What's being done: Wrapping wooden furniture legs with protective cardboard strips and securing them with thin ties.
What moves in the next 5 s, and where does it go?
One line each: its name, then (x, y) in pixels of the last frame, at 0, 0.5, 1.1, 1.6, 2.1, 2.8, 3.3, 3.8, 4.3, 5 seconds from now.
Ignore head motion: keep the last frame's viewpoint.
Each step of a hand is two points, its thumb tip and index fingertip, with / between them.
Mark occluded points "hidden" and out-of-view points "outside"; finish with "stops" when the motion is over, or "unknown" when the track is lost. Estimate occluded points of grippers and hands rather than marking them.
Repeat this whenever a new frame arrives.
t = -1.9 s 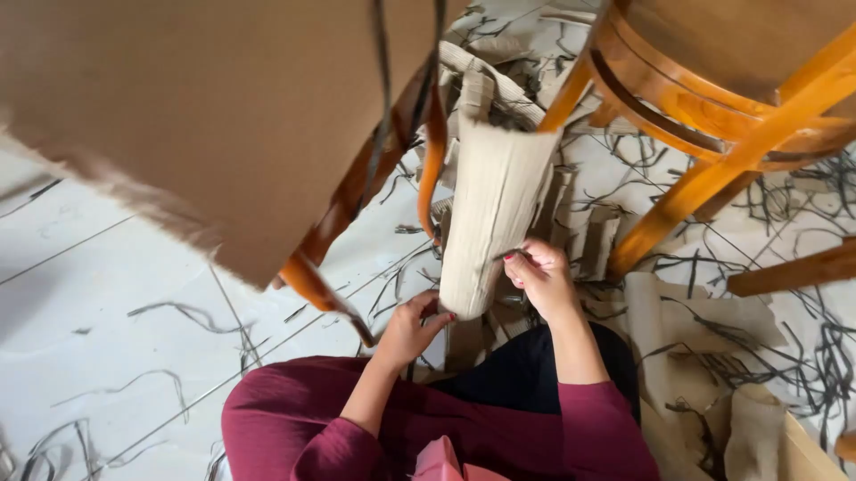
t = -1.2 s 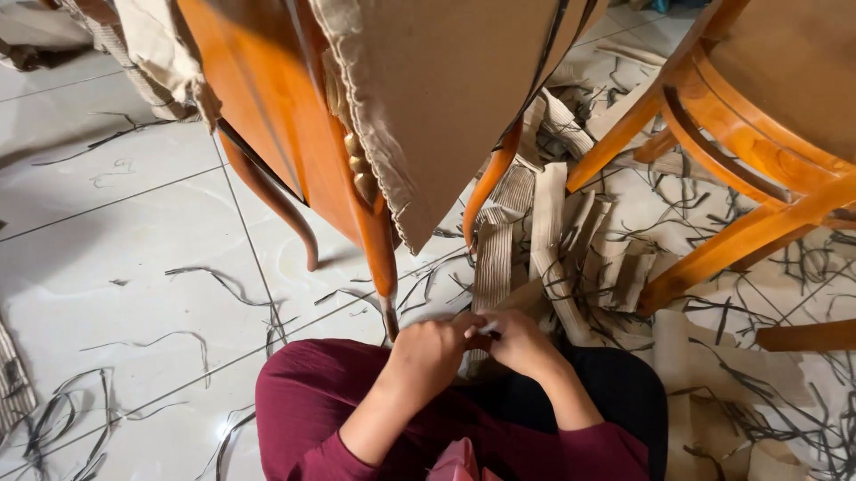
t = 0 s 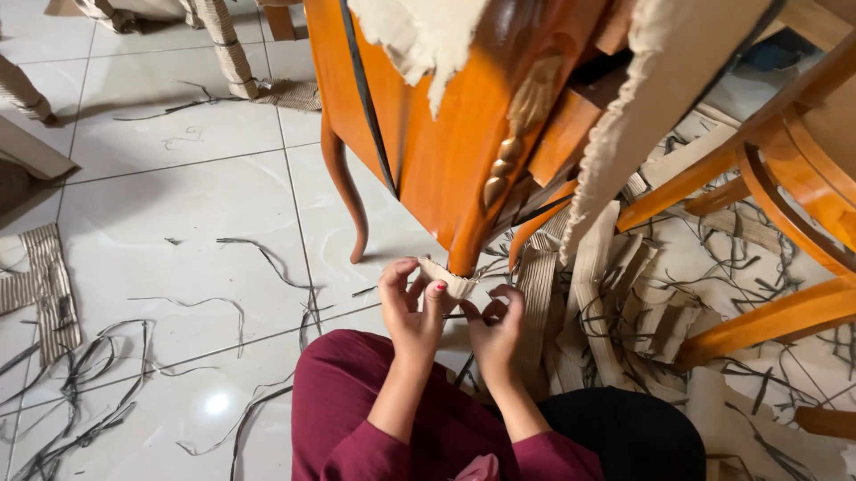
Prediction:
beige corrugated cardboard strip: (448, 282) (461, 296) (460, 291) (464, 298) (473, 296) (476, 292) (475, 290) (475, 282) stops
thin black tie: hidden (487, 296) (520, 280) (487, 290) (495, 291) (470, 282) (440, 294) (430, 327) (503, 299) (487, 310)
left hand: (439, 279)/(411, 265) (482, 297)/(452, 271) (476, 286)/(446, 272) (489, 297)/(457, 282) (460, 269)/(463, 246) (464, 271)/(456, 276) (454, 283)/(449, 283) (450, 298)/(448, 305) (488, 289)/(491, 293) (487, 310)/(492, 296)
right hand: (466, 297)/(497, 285) (489, 307)/(486, 288) (572, 293)/(563, 283) (494, 276)/(486, 274) (495, 280)/(482, 269) (494, 276)/(487, 264) (459, 294)/(494, 265) (468, 276)/(504, 288) (508, 306)/(499, 296) (481, 325)/(487, 305)

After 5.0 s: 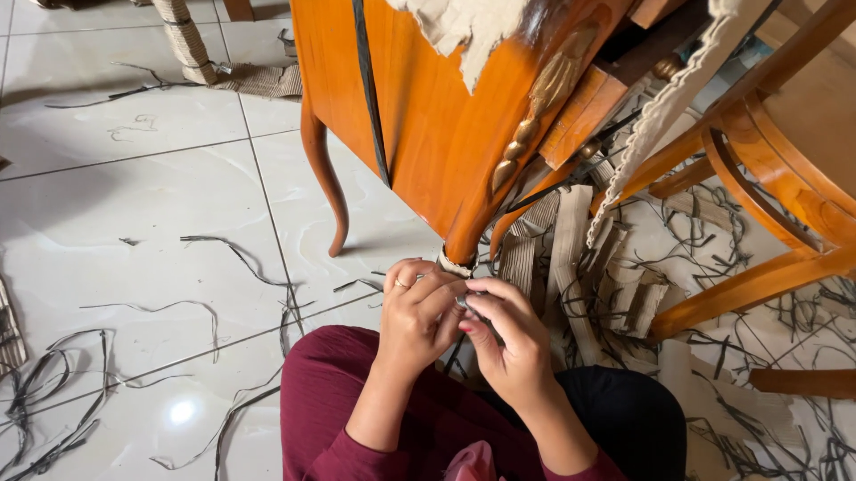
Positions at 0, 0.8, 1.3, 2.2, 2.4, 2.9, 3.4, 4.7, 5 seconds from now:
thin black tie: (463, 302) (463, 274) (458, 285) (457, 296) (428, 290) (438, 282) (462, 285) (440, 273) (447, 268)
left hand: (463, 302)/(467, 287) (454, 287)/(436, 272) (454, 293)/(458, 298) (437, 298)/(437, 314) (427, 280)/(427, 295) (418, 271)/(422, 284) (445, 285)/(452, 291) (437, 286)/(398, 288) (437, 277)/(396, 252)
right hand: (459, 318)/(463, 297) (473, 283)/(452, 284) (471, 292)/(460, 296) (452, 306)/(460, 312) (464, 317)/(466, 330) (478, 275)/(484, 285) (437, 304)/(443, 310) (449, 276)/(440, 277) (451, 279)/(443, 278)

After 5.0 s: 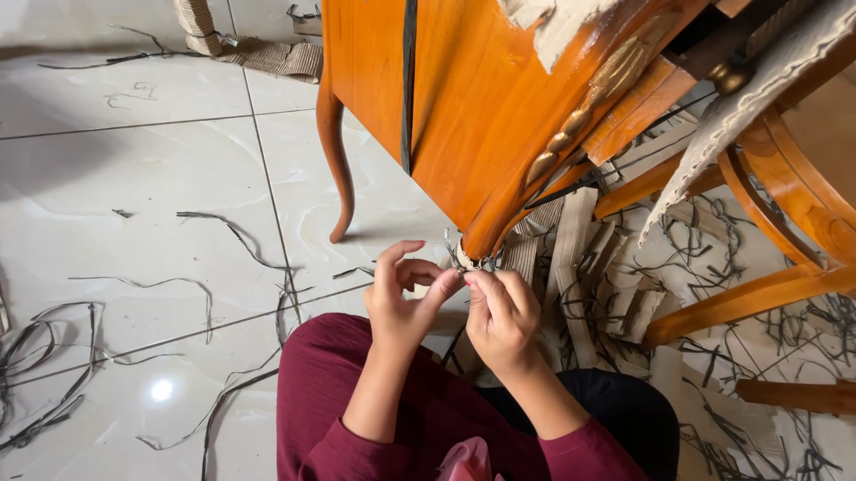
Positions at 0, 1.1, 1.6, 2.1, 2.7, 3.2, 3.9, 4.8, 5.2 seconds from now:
beige corrugated cardboard strip: (459, 261) (459, 261) (459, 261) (453, 267) (490, 262) (478, 273) stops
thin black tie: (467, 265) (461, 272) (469, 279) (504, 253) stops
left hand: (455, 273)/(416, 244) (454, 281)/(432, 253) (444, 280)/(434, 284) (457, 278)/(455, 252) (487, 273)/(481, 256) (473, 327)/(453, 308) (440, 347)/(446, 335) (472, 359)/(485, 350) (482, 362)/(498, 349)
right hand: (474, 276)/(465, 274) (464, 278)/(460, 284) (485, 271)/(488, 278) (438, 316)/(452, 281) (437, 292)/(457, 255) (462, 347)/(468, 325) (467, 328)/(465, 334) (515, 339)/(519, 332) (494, 332)/(493, 318)

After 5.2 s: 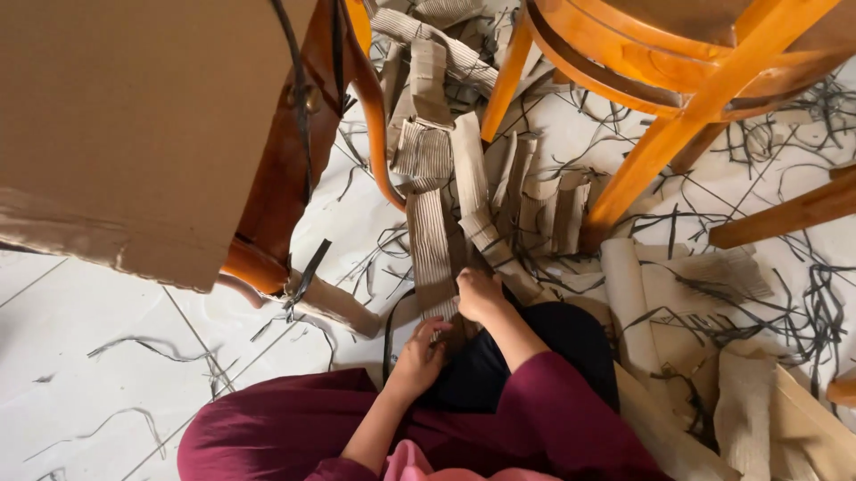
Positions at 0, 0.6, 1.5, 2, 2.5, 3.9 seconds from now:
thin black tie: (445, 329) (457, 315) (360, 261) (369, 301) (379, 316) (366, 311)
left hand: (442, 345)/(454, 326) (438, 312)/(440, 305) (308, 256)/(326, 229) (340, 314)/(347, 312) (344, 312)/(359, 314) (358, 312)/(365, 311)
right hand: (462, 300)/(460, 285) (471, 322)/(461, 307) (396, 253)/(390, 268) (394, 290)/(389, 288) (367, 333)/(363, 333) (371, 322)/(368, 320)

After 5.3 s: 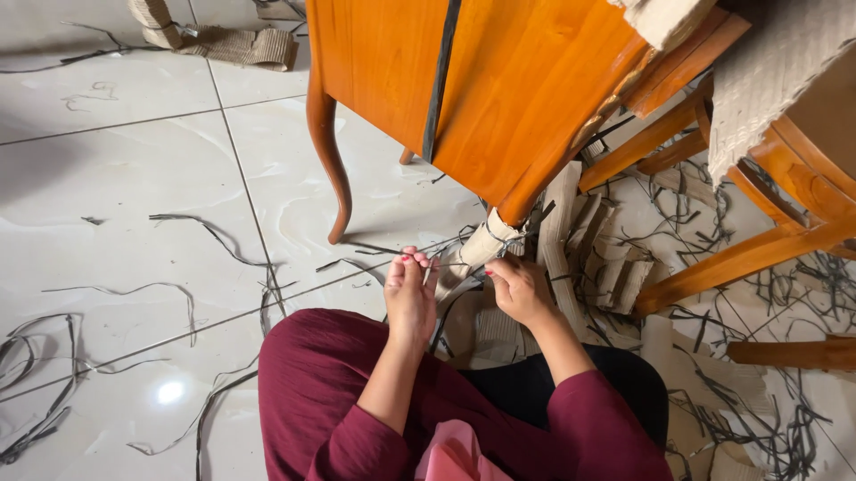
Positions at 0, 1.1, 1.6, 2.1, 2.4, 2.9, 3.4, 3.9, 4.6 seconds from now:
thin black tie: (451, 261) (478, 280) (468, 269) (468, 269) (464, 270) (460, 275) (466, 270) (463, 263) (460, 263)
left hand: (406, 253)/(413, 249) (467, 272)/(465, 276) (460, 268)/(447, 251) (455, 280)/(437, 250) (457, 273)/(432, 250) (453, 270)/(439, 265) (433, 275)/(418, 279) (421, 272)/(413, 271) (470, 340)/(467, 332)
right hand: (487, 267)/(485, 274) (473, 293)/(500, 261) (472, 279)/(466, 275) (472, 275)/(463, 275) (469, 275)/(466, 276) (463, 279)/(463, 278) (490, 264)/(491, 263) (498, 291)/(502, 274) (480, 327)/(481, 317)

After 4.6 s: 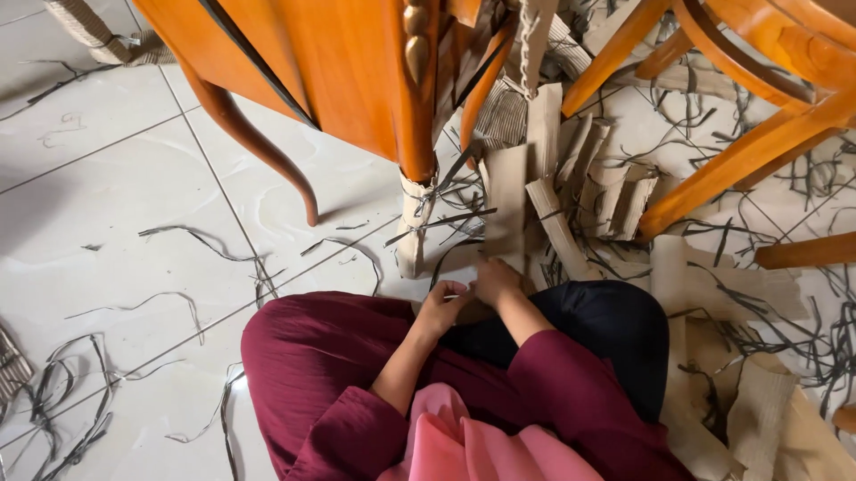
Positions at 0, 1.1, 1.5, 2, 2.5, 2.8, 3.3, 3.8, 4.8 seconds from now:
thin black tie: hidden (476, 242) (512, 265) (494, 268) (468, 232) (454, 252) (428, 253) (412, 264) (413, 266)
left hand: (467, 298)/(465, 291) (462, 300)/(463, 287) (509, 263)/(507, 249) (488, 279)/(494, 273) (419, 298)/(416, 281) (393, 275)/(390, 258) (386, 228)/(374, 230) (384, 269)/(389, 272) (407, 266)/(407, 267)
right hand: (478, 283)/(479, 273) (491, 232)/(483, 224) (520, 277)/(517, 269) (501, 260)/(494, 265) (497, 254)/(492, 250) (509, 230)/(500, 225) (465, 234)/(456, 232) (443, 254)/(436, 253) (420, 268)/(416, 269)

